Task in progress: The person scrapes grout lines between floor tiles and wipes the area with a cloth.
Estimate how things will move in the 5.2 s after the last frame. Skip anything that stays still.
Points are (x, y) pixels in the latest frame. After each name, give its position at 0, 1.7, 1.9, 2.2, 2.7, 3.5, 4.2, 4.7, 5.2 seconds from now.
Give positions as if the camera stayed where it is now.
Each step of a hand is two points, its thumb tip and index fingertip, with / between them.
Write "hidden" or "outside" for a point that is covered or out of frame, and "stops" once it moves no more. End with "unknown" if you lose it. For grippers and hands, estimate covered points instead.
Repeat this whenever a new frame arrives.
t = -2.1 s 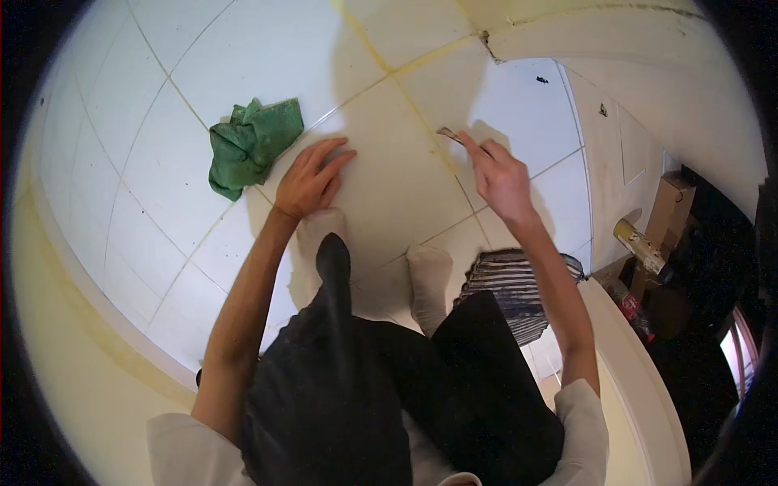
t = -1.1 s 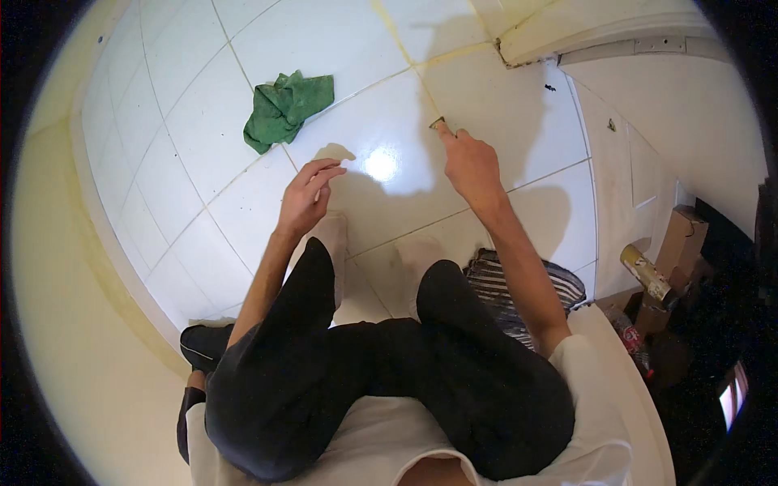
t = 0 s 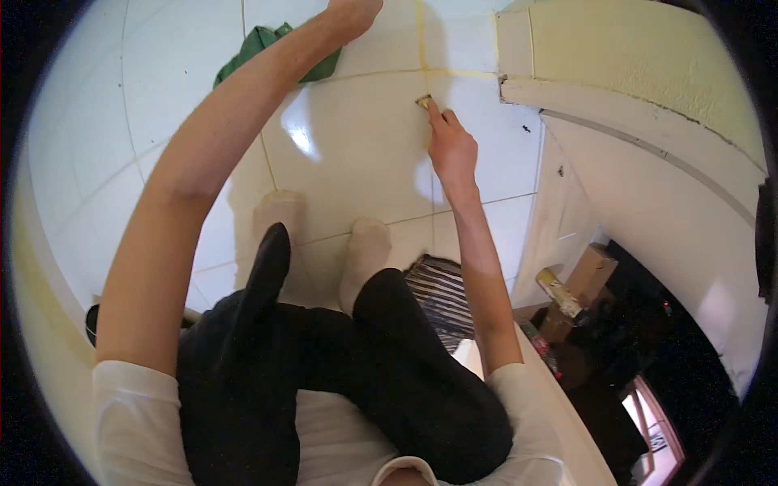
green cloth: (261, 46) (408, 125) (360, 53) (422, 150) (359, 66) (389, 69) (383, 78) stops
small metal scraper: (427, 103) (502, 173) (500, 168) (502, 180) (505, 175) (424, 163) (426, 163) (426, 157) (425, 155)
left hand: (355, 23)/(353, 14) (402, 131)/(430, 117) (373, 17)/(377, 2) (419, 166)/(441, 160) (371, 27)/(383, 11) (355, 69)/(395, 52) (355, 70)/(381, 51) stops
right hand: (437, 126)/(433, 104) (499, 185)/(503, 172) (497, 181)/(501, 167) (496, 190)/(501, 179) (501, 186)/(504, 176) (429, 190)/(428, 164) (436, 188)/(429, 160) stops

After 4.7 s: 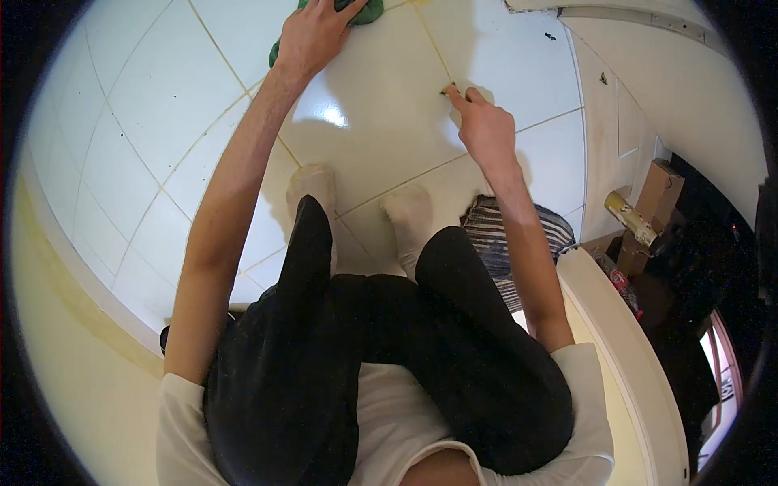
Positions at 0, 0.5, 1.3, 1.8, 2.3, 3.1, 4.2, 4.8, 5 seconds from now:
small metal scraper: (450, 91) (449, 90) (463, 119) (455, 106) (466, 112) (480, 107) (477, 105) (469, 89) (469, 89)
right hand: (470, 115)/(450, 88) (469, 120)/(452, 93) (481, 137)/(464, 116) (472, 127)/(457, 105) (477, 131)/(467, 107) (498, 136)/(483, 106) (485, 131)/(470, 104) (473, 114)/(464, 90) (473, 114)/(464, 90)

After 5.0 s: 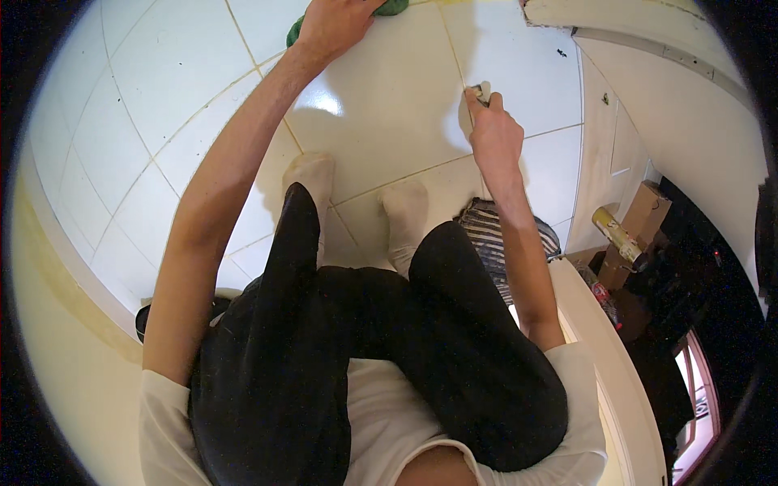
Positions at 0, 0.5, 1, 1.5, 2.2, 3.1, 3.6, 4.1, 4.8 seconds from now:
small metal scraper: (478, 94) (483, 93) (480, 87) (477, 87) (475, 85) (477, 80) (475, 70) (464, 54) (474, 69)
left hand: (364, 14)/outside (368, 14)/outside (369, 16)/outside (368, 14)/outside (368, 16)/outside (326, 54)/(358, 22) (355, 174)/(380, 157) (362, 171)/(382, 160) (361, 169)/(379, 158)
right hand: (479, 118)/(473, 93) (482, 117)/(476, 92) (485, 114)/(478, 91) (483, 116)/(474, 92) (478, 93)/(480, 113) (484, 98)/(475, 73) (482, 84)/(472, 63) (478, 73)/(461, 55) (493, 87)/(486, 82)

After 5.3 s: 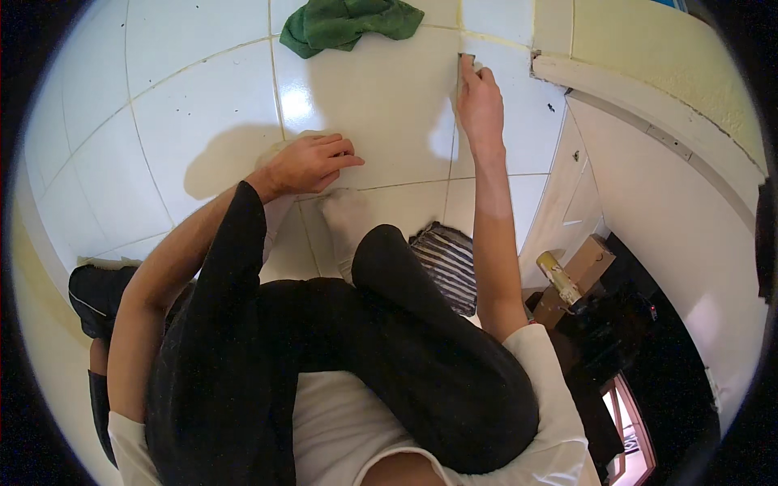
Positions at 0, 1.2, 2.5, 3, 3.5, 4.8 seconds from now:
small metal scraper: (467, 60) (466, 47) (469, 86) (471, 45) (473, 36) (454, 114)
left hand: (333, 171)/(359, 163) (335, 169)/(352, 163) (336, 170)/(354, 163) (331, 172)/(356, 163) (334, 170)/(356, 162) (320, 186)/(334, 177)
right hand: (468, 86)/(462, 63) (467, 71)/(463, 49) (464, 106)/(468, 86) (467, 68)/(470, 54) (466, 60)/(470, 45) (451, 137)/(447, 114)

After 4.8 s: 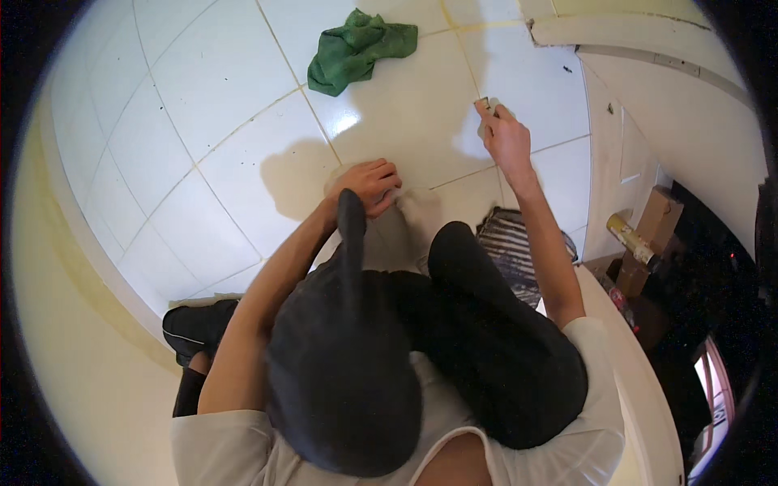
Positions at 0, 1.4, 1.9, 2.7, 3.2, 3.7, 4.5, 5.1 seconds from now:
small metal scraper: (485, 104) (489, 56) (486, 30) (500, 38) (482, 36) hidden hidden hidden
left hand: (386, 197)/(396, 187) (395, 181)/(394, 178) stops
right hand: (489, 126)/(479, 107) (496, 63)/(503, 64) (491, 42)/(495, 46) (510, 56)/(502, 39) (483, 39)/(499, 45) (492, 30)/(498, 29) (484, 32)/(487, 28) (482, 31)/(486, 26)

